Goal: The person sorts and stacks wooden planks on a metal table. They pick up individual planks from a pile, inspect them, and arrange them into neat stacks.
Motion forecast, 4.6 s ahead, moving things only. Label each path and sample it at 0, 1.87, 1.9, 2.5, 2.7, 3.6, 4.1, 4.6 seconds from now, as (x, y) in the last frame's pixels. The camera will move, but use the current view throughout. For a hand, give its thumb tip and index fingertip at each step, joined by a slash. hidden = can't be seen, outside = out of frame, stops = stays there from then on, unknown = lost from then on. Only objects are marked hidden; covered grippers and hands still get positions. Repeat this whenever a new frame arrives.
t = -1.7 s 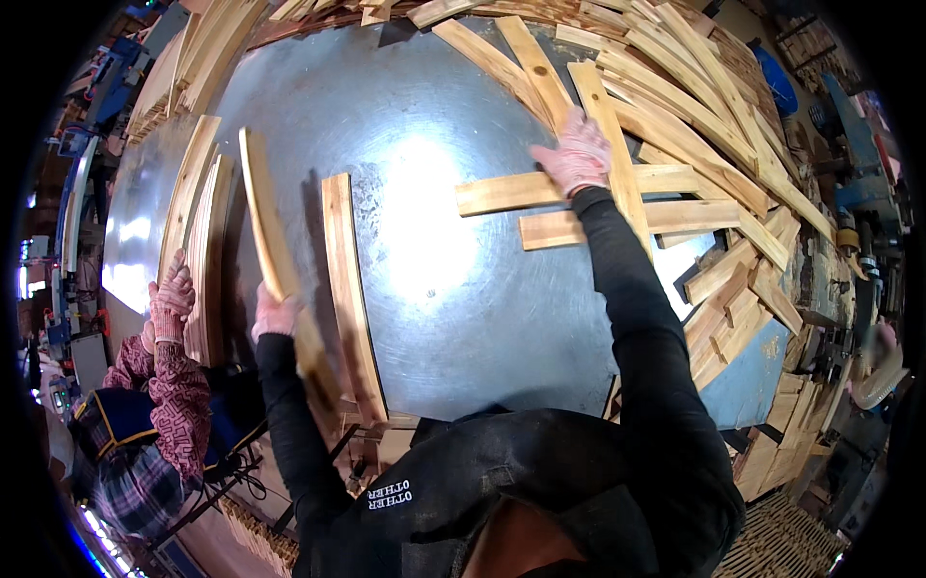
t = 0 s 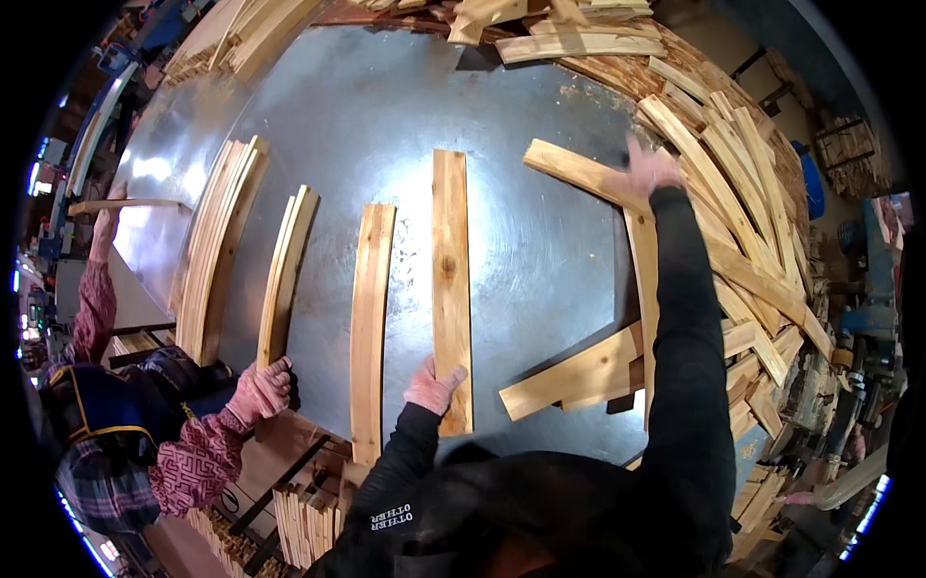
wooden plank with dark knot: (451, 289) (413, 405) (413, 405) (413, 405) hidden hidden hidden hidden
wide honey-coloured plank: (622, 188) (532, 347) (532, 347) (345, 373) (416, 324) (440, 329) (430, 328) (385, 297)
pair of pale planks: hidden (612, 381) (612, 381) (587, 326) (639, 348) (476, 341) (476, 344) (400, 306)
left hand: (462, 370)/(456, 358) (469, 406)/(473, 383) (494, 416)/(498, 390) (397, 433)/(381, 399) (427, 396)/(418, 372) (462, 409)/(443, 392) (425, 404)/(416, 383) (394, 410)/(365, 383)
right hand: (614, 141)/(650, 119) (532, 346)/(534, 304) (537, 352)/(539, 307) (615, 377)/(613, 305) (661, 312)/(607, 294) (461, 342)/(500, 314) (458, 347)/(485, 317) (592, 315)/(593, 262)

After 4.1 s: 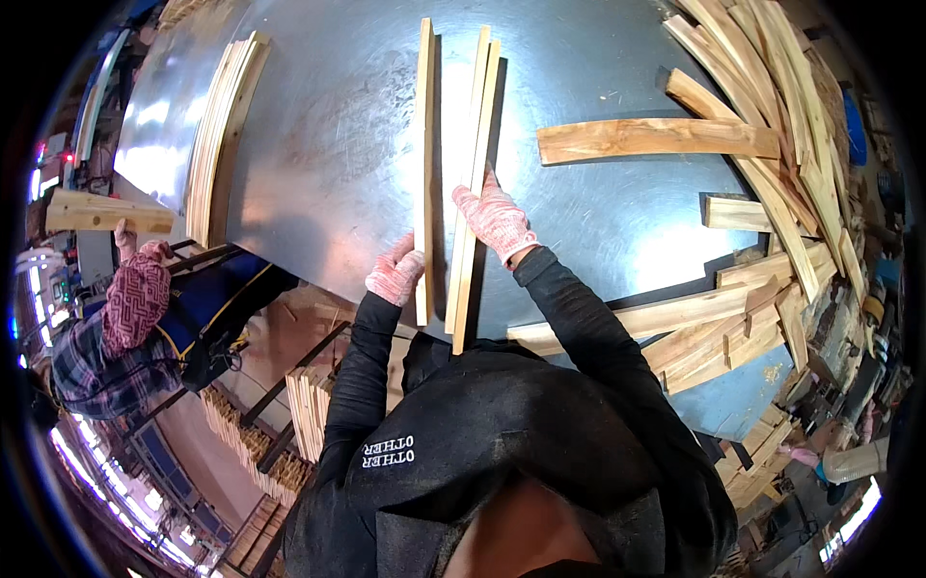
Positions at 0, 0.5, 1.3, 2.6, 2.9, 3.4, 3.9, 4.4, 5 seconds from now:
wide honey-coloured plank: (424, 171) (376, 144) (372, 158) (373, 180) (373, 180) (373, 180) (373, 180) (373, 180) (378, 144)
pair of pale planks: (473, 185) (394, 155) (388, 163) (386, 184) (386, 184) (386, 184) (386, 184) (386, 184) (393, 146)
orange-grained plank: (661, 137) (671, 139) (406, 154) (406, 183) (406, 183) (406, 183) (406, 183) (406, 183) (406, 142)
light wooden plank: (644, 318) (644, 318) (644, 318) (466, 181) (479, 193) (567, 256) (516, 204) (483, 186) (414, 153)
reddish streaked plank: hidden (708, 339) hidden (672, 346) (631, 356) (578, 266) (529, 213) (499, 190) (423, 155)
knotty pale plank: hidden hidden hidden hidden (644, 505) (644, 505) (626, 401) (581, 281) (440, 148)
left hand: (423, 256)/(418, 238) (394, 267)/(365, 240) (397, 267)/(348, 232) (465, 219)/(454, 209) (475, 235)/(469, 229) (549, 314)/(548, 293) (507, 273)/(499, 251) (492, 259)/(466, 228) (427, 257)/(362, 214)
right hand: (453, 189)/(486, 164) (603, 163)/(599, 107) (565, 316)/(551, 254) (617, 373)/(653, 392) (564, 395)/(589, 390) (579, 351)/(616, 358) (550, 366)/(601, 388) (552, 343)/(566, 308) (432, 292)/(452, 268)

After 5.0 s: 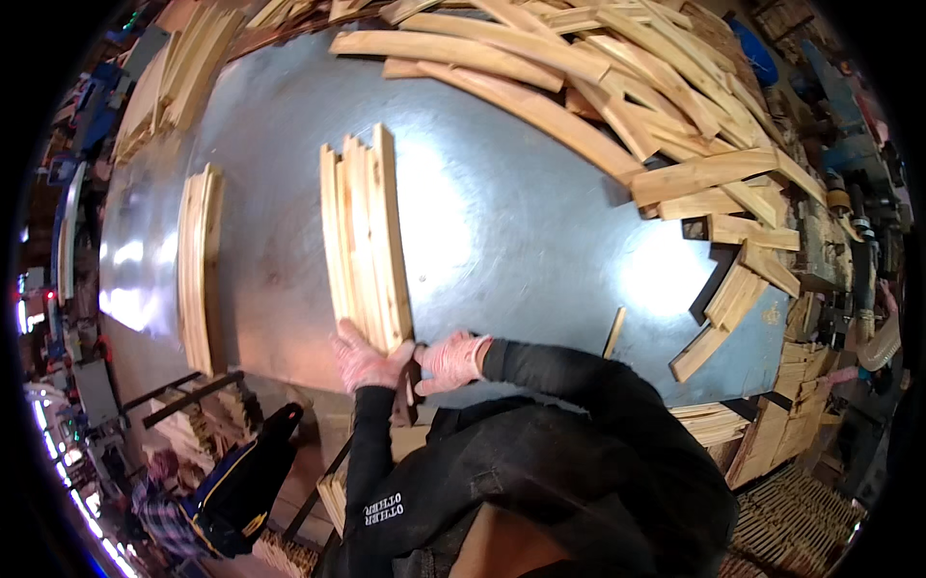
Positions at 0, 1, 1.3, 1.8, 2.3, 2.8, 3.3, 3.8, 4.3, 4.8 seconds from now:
wide honey-coloured plank: (334, 253) (327, 286) (327, 286) (327, 286) (327, 286) (319, 294) (210, 266) (210, 266) (210, 266) hidden
pair of pale planks: (349, 251) (340, 287) (340, 287) (340, 287) (340, 287) (332, 291) (223, 266) (223, 266) (223, 266) hidden
orange-grained plank: (359, 246) (353, 282) (353, 282) (353, 282) (353, 282) (345, 285) (234, 262) (234, 262) (234, 262) hidden
light wooden plank: (369, 253) (365, 286) (365, 286) (365, 286) (365, 286) (359, 285) (244, 263) (244, 263) (244, 263) hidden
reddish streaked plank: (378, 253) (373, 285) (373, 285) (373, 285) (373, 285) (367, 285) (252, 263) (252, 263) (252, 263) hidden
knotty pale plank: (391, 243) (384, 275) (384, 275) (384, 275) (384, 275) (376, 276) (262, 257) (262, 257) (262, 257) hidden
tan plank with knots: hidden (460, 215) (455, 222) (463, 239) (465, 253) (474, 254) (474, 254) (474, 254) (472, 256) (426, 285)
smooth tan plank: hidden (470, 61) (496, 153) (447, 234) (470, 247) (472, 254) (472, 254) (472, 254) (472, 253) (430, 282)
reddish-brown plank: hidden hidden (536, 127) (536, 127) (593, 176) (568, 244) (509, 166) (358, 23) hidden hidden
long tan plank: hidden (584, 200) (584, 200) (592, 218) (628, 220) (596, 305) (574, 235) (589, 244) (541, 274) (445, 295)
left hand: (408, 346)/(339, 321) (473, 263)/(471, 258) (457, 252)/(457, 252) (460, 251)/(461, 252) (496, 291)/(456, 259) (392, 318)/(359, 303) (559, 323)/(537, 298) (379, 56)/(330, 59) (499, 326)/(454, 286) (447, 327)/(467, 304)
right hand: (421, 376)/(433, 349) (521, 103)/(525, 76) (543, 258)/(535, 250) (629, 202)/(602, 166) (614, 211)/(598, 200) (597, 263)/(555, 259) (550, 189)/(525, 183) (593, 211)/(562, 196) (553, 306)/(543, 286) (477, 257)/(464, 222)

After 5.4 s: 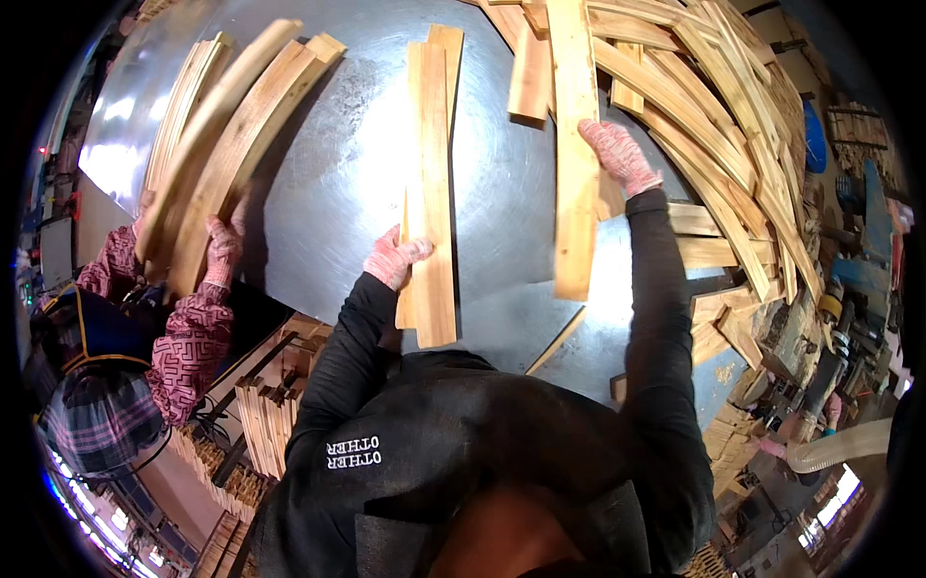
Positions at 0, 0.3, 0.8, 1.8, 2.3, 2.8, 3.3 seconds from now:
tan plank with knots: (420, 181) (410, 179) (349, 193) (352, 183) (312, 169) (282, 165) (282, 165)
smooth tan plank: (425, 176) (416, 179) (356, 191) (360, 182) (320, 168) (289, 168) (289, 168)
long tan plank: (431, 195) (422, 194) (365, 198) (373, 189) (331, 174) (297, 172) (297, 172)
rough-edged yellow plank: (576, 137) (473, 189) (436, 199) (436, 199) (436, 199) (436, 199) (409, 186)
peach-toned plank: (532, 51) (532, 51) (532, 51) (483, 23) (394, 117) (388, 147) (419, 175)
left hand: (429, 242)/(430, 227) (411, 244)/(409, 228) (373, 274)/(351, 252) (382, 264)/(344, 231) (331, 245)/(297, 216) (364, 233)/(331, 206) (427, 215)/(433, 208)
right hand: (580, 138)/(579, 128) (499, 161)/(517, 152) (573, 115)/(589, 92) (446, 77)/(507, 59) (428, 221)/(450, 190) (439, 257)/(460, 209) (460, 251)/(462, 213)

